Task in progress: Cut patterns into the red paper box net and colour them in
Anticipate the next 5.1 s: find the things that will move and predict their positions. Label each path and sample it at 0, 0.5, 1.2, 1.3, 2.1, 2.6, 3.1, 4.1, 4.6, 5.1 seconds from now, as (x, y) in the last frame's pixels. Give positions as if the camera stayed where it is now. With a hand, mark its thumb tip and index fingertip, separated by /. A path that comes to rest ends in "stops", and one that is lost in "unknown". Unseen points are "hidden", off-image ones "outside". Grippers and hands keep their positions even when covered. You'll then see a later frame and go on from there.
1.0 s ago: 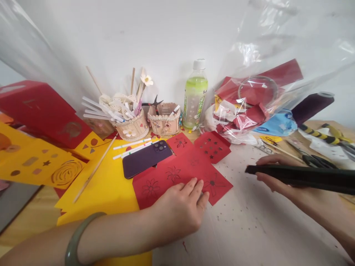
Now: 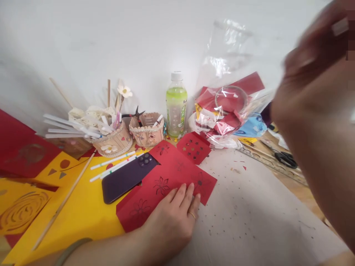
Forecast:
black craft knife: (268, 112) (256, 188) (234, 198) (233, 198) (228, 202) (224, 204) (224, 204) (224, 206) (226, 207) (237, 208)
left hand: (193, 212)/(198, 196) (194, 211)/(199, 194) (194, 205)/(200, 195) stops
right hand: (302, 24)/(265, 28) (213, 181)/(215, 179) (210, 189)/(210, 186) (210, 189)/(210, 187) unknown

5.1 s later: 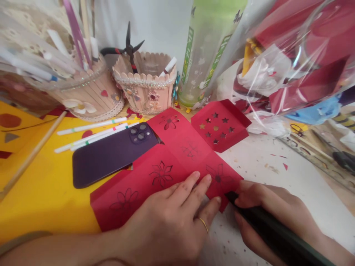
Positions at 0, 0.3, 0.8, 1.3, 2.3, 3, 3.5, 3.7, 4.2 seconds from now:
red paper box net: (189, 150) (189, 150) (189, 149) (183, 166) (182, 232) stops
black craft knife: (289, 243) (307, 251) outside outside outside (317, 195) (314, 210) stops
left hand: (208, 215)/(216, 196) (203, 192)/(213, 185) (201, 122)/(202, 101) (196, 116)/(180, 121) (202, 186)/(214, 177) (201, 185)/(211, 176) stops

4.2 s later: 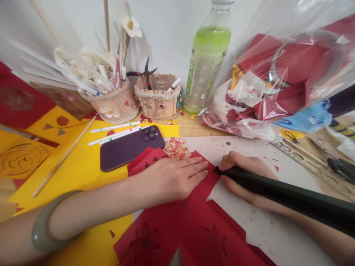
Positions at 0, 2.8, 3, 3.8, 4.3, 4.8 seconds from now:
red paper box net: (180, 208) (222, 212) (222, 211) (192, 190) stops
black craft knife: (284, 196) hidden hidden (229, 168) (219, 169) (216, 177)
left hand: (197, 177)/(207, 171) (169, 184)/(152, 198) (174, 181)/(154, 192) (161, 190)/(172, 177) (162, 191)/(171, 179) (161, 186)/(172, 171)

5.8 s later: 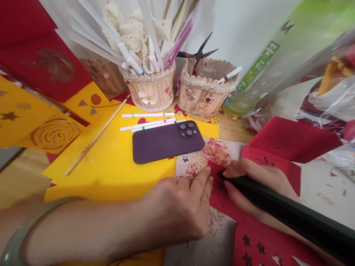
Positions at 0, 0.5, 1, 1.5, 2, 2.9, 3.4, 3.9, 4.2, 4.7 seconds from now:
red paper box net: (256, 220) (256, 220) (256, 220) (256, 220) (272, 216) (260, 167) stops
black craft knife: (288, 214) (285, 213) (284, 213) (289, 215) outside (332, 236) (325, 249) (316, 244) (314, 240) (330, 203)
left hand: (202, 196)/(211, 179) (201, 196)/(211, 179) (201, 196)/(210, 179) (201, 196)/(210, 179) (199, 196)/(211, 186) (231, 221)/(227, 201) (230, 218)/(226, 198) (225, 216)/(225, 197) (224, 217)/(224, 197) (227, 217)/(226, 198)
right hand: (229, 179)/(230, 183) (229, 182)/(231, 187) (229, 183)/(234, 187) (230, 185)/(233, 189) (274, 156)/(281, 156) (232, 187)/(235, 186) (232, 189)/(235, 191) (233, 191)/(238, 197) (234, 193)/(238, 198) (246, 174)/(253, 174)

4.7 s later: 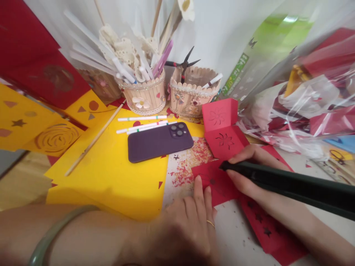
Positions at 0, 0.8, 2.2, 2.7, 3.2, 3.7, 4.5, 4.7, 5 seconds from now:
red paper box net: (242, 174) (242, 174) (242, 174) (242, 174) (242, 174) (242, 174) (242, 176) (247, 185) (236, 207)
black craft knife: (288, 185) (272, 200) (251, 200) (252, 200) (252, 202) (252, 202) (320, 171) (351, 210) outside
left hand: (212, 205)/(211, 189) (213, 199)/(207, 183) (215, 197)/(208, 179) (214, 197)/(208, 180) (213, 198)/(207, 182) (212, 199)/(206, 180) (214, 205)/(209, 183) (207, 198)/(202, 178) (198, 192)/(199, 172)
right hand: (228, 167)/(233, 166) (222, 175)/(219, 172) (219, 178)/(221, 180) (220, 178)/(222, 181) (220, 181)/(223, 184) (221, 184)/(227, 188) (247, 168)/(250, 164) (249, 191)/(251, 187) (256, 242)/(264, 237)

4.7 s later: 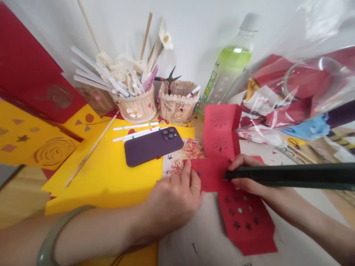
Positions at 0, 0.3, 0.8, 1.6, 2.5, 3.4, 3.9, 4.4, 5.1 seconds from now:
red paper box net: (229, 172) (221, 190) (221, 198) (221, 198) (221, 198) (221, 198) (220, 199) (232, 183) (220, 167)
black craft knife: (291, 176) (307, 226) (264, 160) (249, 167) (247, 168) (270, 148) (313, 172) (309, 194) (259, 202)
left hand: (199, 188)/(194, 172) (191, 185)/(190, 168) (192, 185)/(198, 169) (189, 184)/(199, 168) (189, 184)/(198, 169) (192, 174)/(200, 161) (188, 183)/(192, 173) (194, 180)/(193, 182) (194, 184)/(187, 189)
right hand: (230, 177)/(232, 173) (236, 212)/(241, 208) (207, 164)/(207, 162) (207, 167)/(205, 168) (210, 170)/(210, 171) (226, 152)/(230, 148) (238, 161)/(243, 159) (228, 172)/(230, 167) (206, 184)/(206, 181)

